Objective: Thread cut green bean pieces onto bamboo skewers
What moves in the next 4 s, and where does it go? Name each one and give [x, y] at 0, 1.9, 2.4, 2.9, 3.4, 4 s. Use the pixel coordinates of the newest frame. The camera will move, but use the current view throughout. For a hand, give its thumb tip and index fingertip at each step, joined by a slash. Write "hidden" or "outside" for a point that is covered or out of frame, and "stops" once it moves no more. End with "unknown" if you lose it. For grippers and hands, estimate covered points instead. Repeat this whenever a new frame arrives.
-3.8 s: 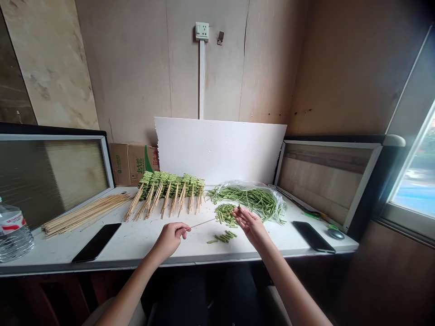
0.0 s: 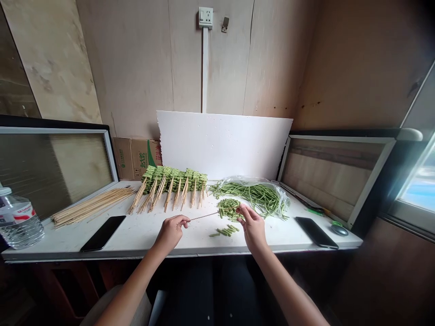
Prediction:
bamboo skewer: [208, 215] [199, 208] [194, 208] [194, 210] [194, 208] [202, 210]
cut green bean piece: [238, 209] [211, 201] [207, 200] [207, 202] [207, 201] [214, 208]
right hand: [241, 206]/[239, 206] [217, 309]/[210, 310] [208, 322]/[205, 319] [200, 317]/[194, 306] [198, 288]/[192, 291] [243, 205]/[240, 205]

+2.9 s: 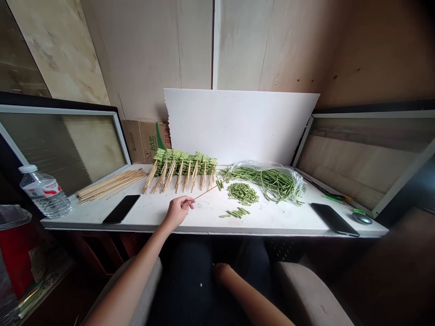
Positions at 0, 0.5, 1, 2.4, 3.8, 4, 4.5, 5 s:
bamboo skewer: [206, 192] [206, 190] [214, 192] [218, 192] [220, 193] [220, 194] [219, 191] [219, 190]
cut green bean piece: [218, 185] [218, 184] [226, 190] [230, 190] [232, 189] [232, 190] [231, 187] [231, 187]
cut green bean piece: hidden hidden [255, 189] [251, 184] [242, 191] [242, 192] hidden hidden
left hand: [191, 200]/[195, 202] [191, 198]/[194, 201] [193, 199]/[197, 201] [195, 195]/[202, 197] [200, 197]/[206, 200] [201, 198]/[207, 202] [200, 197]/[205, 200] [199, 196]/[204, 199]
right hand: [211, 285]/[206, 275] [210, 262]/[205, 264] [258, 187]/[255, 188] [255, 183]/[249, 184] [241, 191]/[242, 188] [240, 192]/[242, 189] [244, 203]/[244, 203] [248, 205]/[248, 207]

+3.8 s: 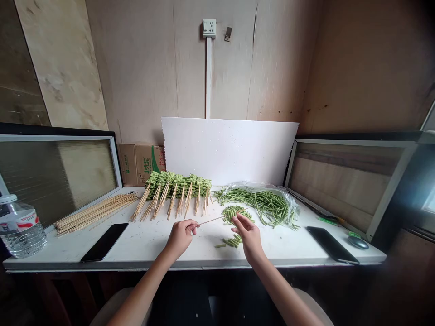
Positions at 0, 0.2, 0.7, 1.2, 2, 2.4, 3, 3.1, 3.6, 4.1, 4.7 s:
cut green bean piece: hidden hidden [241, 238] [243, 233] [249, 210] [248, 210] [248, 211] [248, 211] [247, 212] [240, 220] hidden
right hand: [234, 219]/[236, 213] [233, 219]/[235, 215] [238, 231]/[239, 230] [243, 232]/[243, 234] [250, 211]/[247, 210] [250, 211]/[248, 210] [251, 213]/[248, 211] [250, 213]/[248, 211] [250, 212]/[246, 211] [242, 216]/[240, 216] [244, 231]/[242, 227]

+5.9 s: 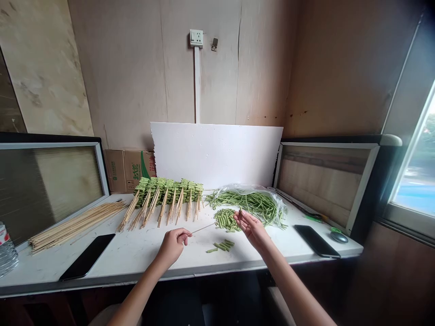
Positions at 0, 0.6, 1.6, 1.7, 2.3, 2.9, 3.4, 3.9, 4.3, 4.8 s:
cut green bean piece: [240, 212] [240, 212] [237, 213] [238, 214] [230, 220] hidden hidden hidden hidden hidden
cut green bean piece: hidden hidden hidden hidden hidden [234, 229] [240, 214] stops
right hand: [243, 212]/[239, 212] [243, 212]/[238, 212] [241, 213]/[237, 214] [240, 214]/[236, 215] [232, 220]/[229, 219] [235, 229]/[234, 232] [242, 214]/[238, 216] stops

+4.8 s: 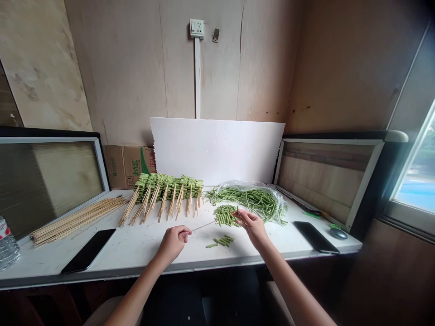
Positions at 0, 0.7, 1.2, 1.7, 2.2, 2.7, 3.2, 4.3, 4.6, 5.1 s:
cut green bean piece: hidden hidden [228, 238] [237, 215] [239, 210] [238, 211] [234, 215] [233, 216] [235, 217] [238, 211]
right hand: [240, 210]/[237, 212] [233, 214]/[230, 213] [228, 238]/[229, 238] [239, 214]/[236, 218] [242, 211]/[237, 211] [242, 211]/[239, 213] [240, 213]/[237, 214] [236, 215]/[234, 216] [239, 213]/[237, 214] [241, 209]/[239, 209]

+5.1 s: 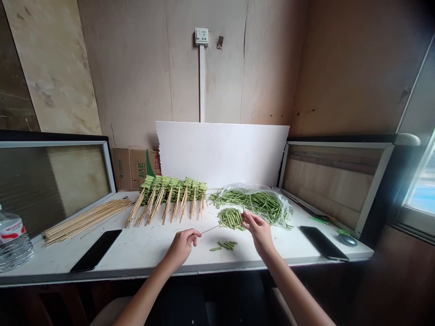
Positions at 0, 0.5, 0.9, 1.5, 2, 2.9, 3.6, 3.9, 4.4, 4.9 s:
bamboo skewer: [215, 227] [215, 227] [209, 218] [212, 224] [214, 226] stops
cut green bean piece: hidden hidden hidden [239, 226] [248, 213] [245, 213] [244, 217] [242, 220] [237, 222] [234, 222]
left hand: [196, 234]/[201, 238] [194, 234]/[200, 237] [189, 229]/[194, 232] [192, 232]/[196, 236] [195, 234]/[199, 238] [194, 235]/[199, 239] [192, 236]/[197, 240] [192, 236]/[197, 241] [191, 234]/[196, 238] [190, 233]/[195, 238]
right hand: [246, 213]/[244, 213] [242, 216]/[241, 217] [234, 223]/[232, 220] [238, 227]/[238, 228] [253, 211]/[248, 212] [249, 211]/[244, 213] [247, 214]/[243, 217] [243, 217]/[241, 219] [238, 221]/[239, 220] [235, 222]/[238, 215]

